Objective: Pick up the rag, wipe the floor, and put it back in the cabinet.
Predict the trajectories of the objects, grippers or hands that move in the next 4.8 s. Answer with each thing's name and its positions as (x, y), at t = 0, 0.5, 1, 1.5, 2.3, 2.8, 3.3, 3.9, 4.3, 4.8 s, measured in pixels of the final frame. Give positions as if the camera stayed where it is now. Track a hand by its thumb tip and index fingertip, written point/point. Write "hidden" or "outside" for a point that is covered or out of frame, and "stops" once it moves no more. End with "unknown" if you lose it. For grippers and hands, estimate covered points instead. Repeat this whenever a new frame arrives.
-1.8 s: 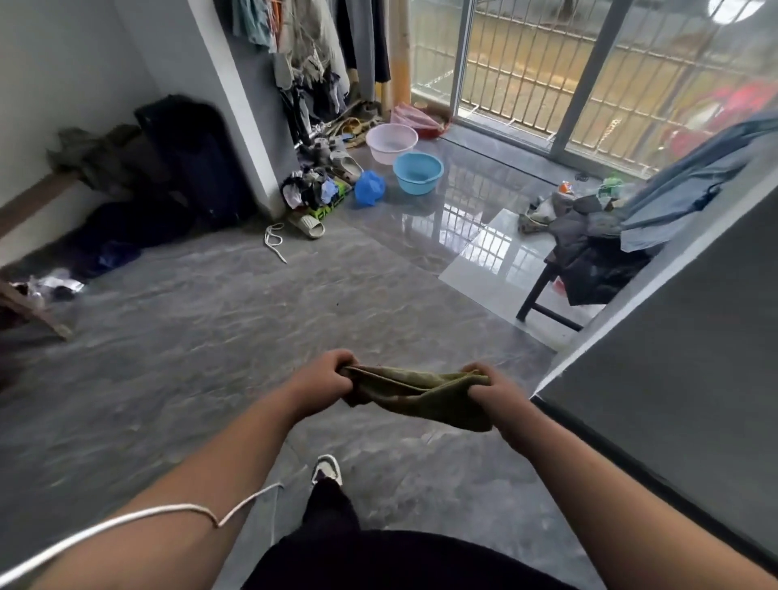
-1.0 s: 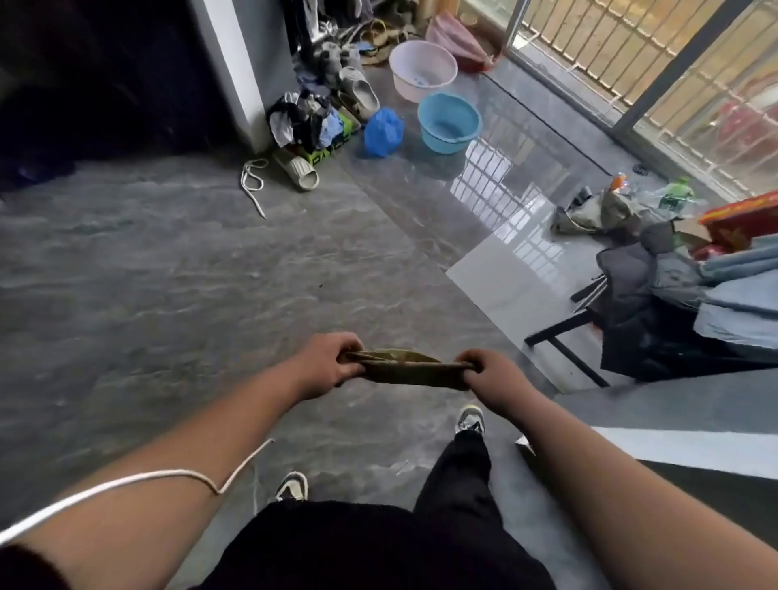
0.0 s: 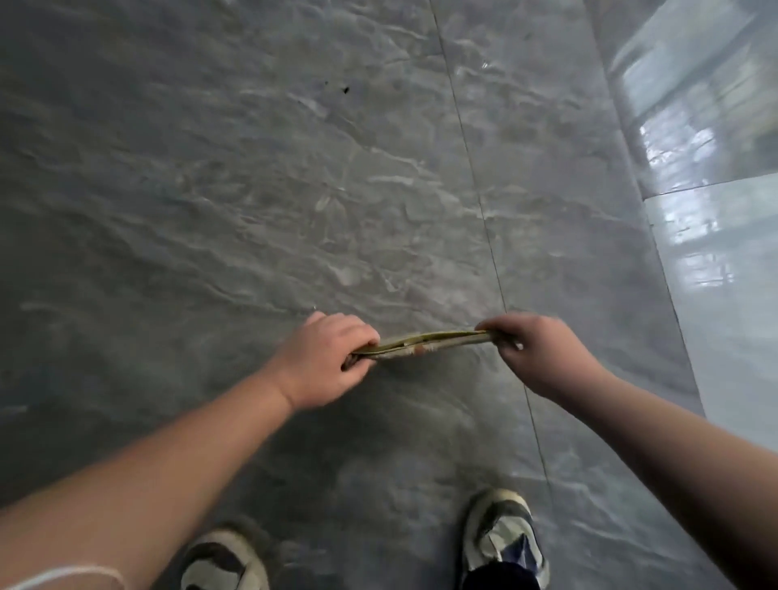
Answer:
olive-green rag with cartoon print: (423, 342) (421, 373) (420, 375) (438, 422) (435, 407) (415, 324) (394, 218) (379, 126) (407, 177) (459, 313)
left hand: (369, 364)/(376, 350) (395, 422)/(392, 405) (406, 388)/(399, 344) (424, 448)/(426, 402) (419, 428)/(422, 385) (408, 344)/(405, 301) (388, 236)/(386, 194) (376, 139)/(372, 98) (403, 189)/(399, 150) (454, 338)/(447, 296)
right hand: (502, 342)/(475, 332) (497, 407)/(475, 385) (430, 387)/(420, 346) (454, 438)/(443, 394) (452, 424)/(441, 381) (431, 339)/(420, 297) (406, 232)/(398, 193) (390, 130)/(379, 94) (421, 187)/(410, 151) (476, 327)/(465, 288)

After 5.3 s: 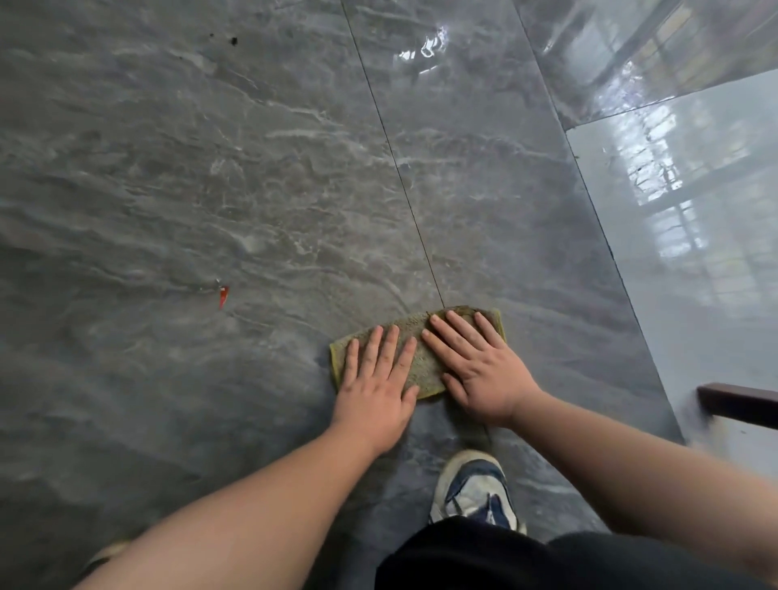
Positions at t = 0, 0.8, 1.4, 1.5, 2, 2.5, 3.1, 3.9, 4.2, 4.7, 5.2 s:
olive-green rag with cartoon print: (419, 355) (483, 338) (496, 333) (494, 332) (469, 260) (443, 189) (401, 89) (370, 5) (382, 11) (455, 35) (491, 111)
left hand: (412, 386)/(405, 340) (479, 369)/(484, 326) (485, 367)/(494, 322) (483, 362)/(491, 319) (461, 290)/(468, 250) (434, 217)/(444, 177) (396, 112)/(404, 71) (365, 24)/outside (381, 33)/outside (454, 54)/(462, 18) (485, 134)/(493, 96)
right hand: (445, 376)/(428, 329) (498, 345)/(504, 296) (505, 341)/(530, 297) (503, 337)/(528, 294) (476, 264)/(498, 221) (449, 194)/(473, 151) (404, 85)/(423, 46) (372, 1)/outside (388, 11)/outside (464, 32)/outside (499, 108)/(512, 71)

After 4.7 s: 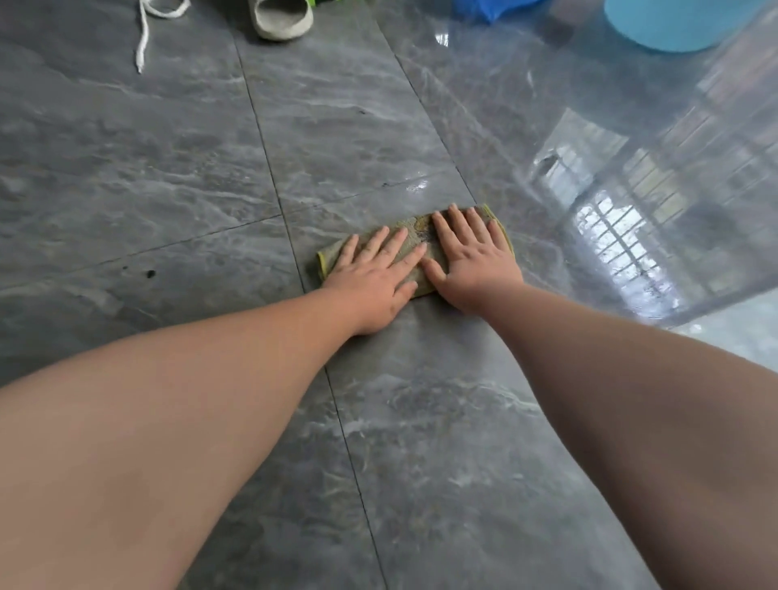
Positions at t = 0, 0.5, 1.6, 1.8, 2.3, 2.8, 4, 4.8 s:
olive-green rag with cartoon print: (416, 257) (468, 351) outside outside (384, 459) (293, 330) outside (87, 572)
left hand: (415, 279)/(422, 239) (463, 384)/(468, 333) outside outside (363, 490)/(387, 436) (266, 347)/(269, 300) outside outside/(33, 541)
right hand: (426, 256)/(439, 213) (477, 353)/(488, 299) outside outside (402, 478)/(424, 410) (304, 338)/(326, 285) outside outside/(106, 543)

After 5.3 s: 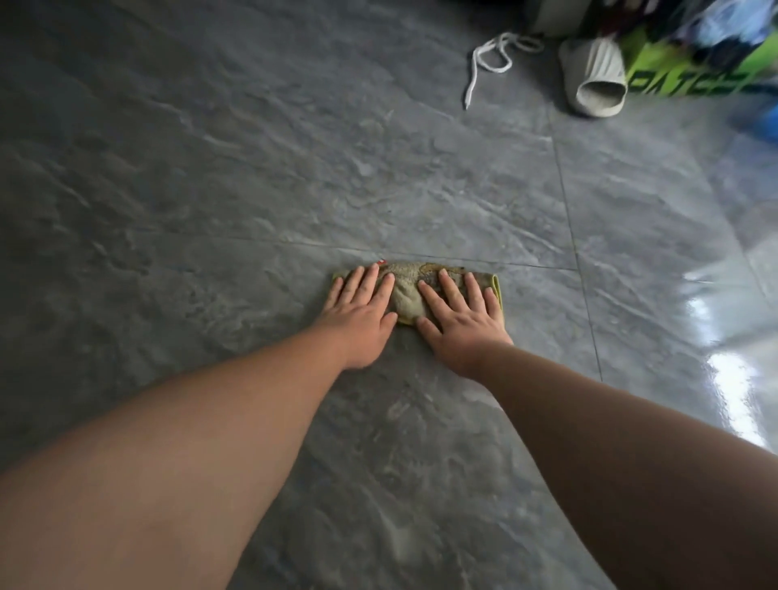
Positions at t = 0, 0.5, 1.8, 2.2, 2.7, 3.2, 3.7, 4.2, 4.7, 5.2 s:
olive-green rag with cartoon print: (415, 294) (409, 332) outside outside hidden hidden hidden hidden hidden hidden
left hand: (392, 309)/(387, 271) (388, 346)/(384, 301) outside outside unknown
right hand: (419, 315)/(422, 279) (406, 364)/(420, 313) outside outside unknown

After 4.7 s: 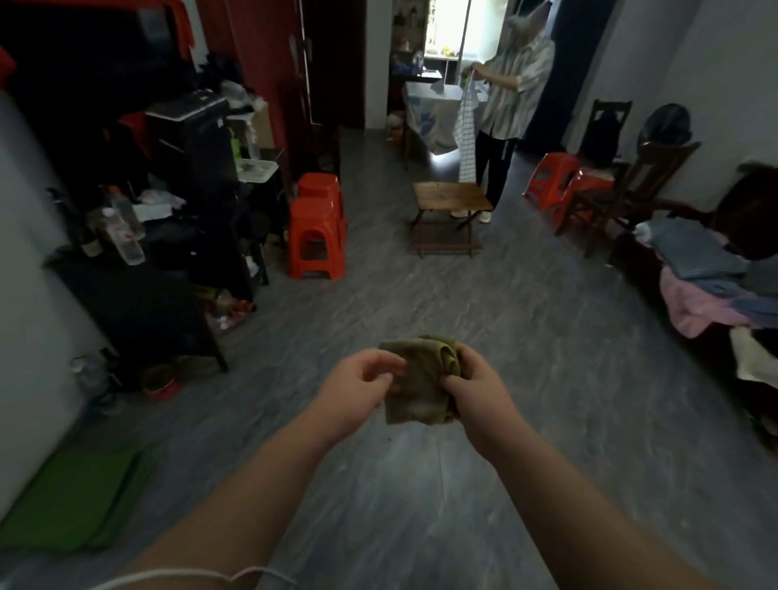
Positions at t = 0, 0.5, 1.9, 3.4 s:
olive-green rag with cartoon print: (421, 381) (385, 284) (206, 208) (175, 254)
left hand: (387, 375)/(402, 360) (367, 262)/(368, 266) (171, 230)/(159, 222) (178, 255)/(159, 256)
right hand: (446, 391)/(430, 347) (396, 260)/(398, 269) (204, 203)/(199, 202) (182, 253)/(169, 249)

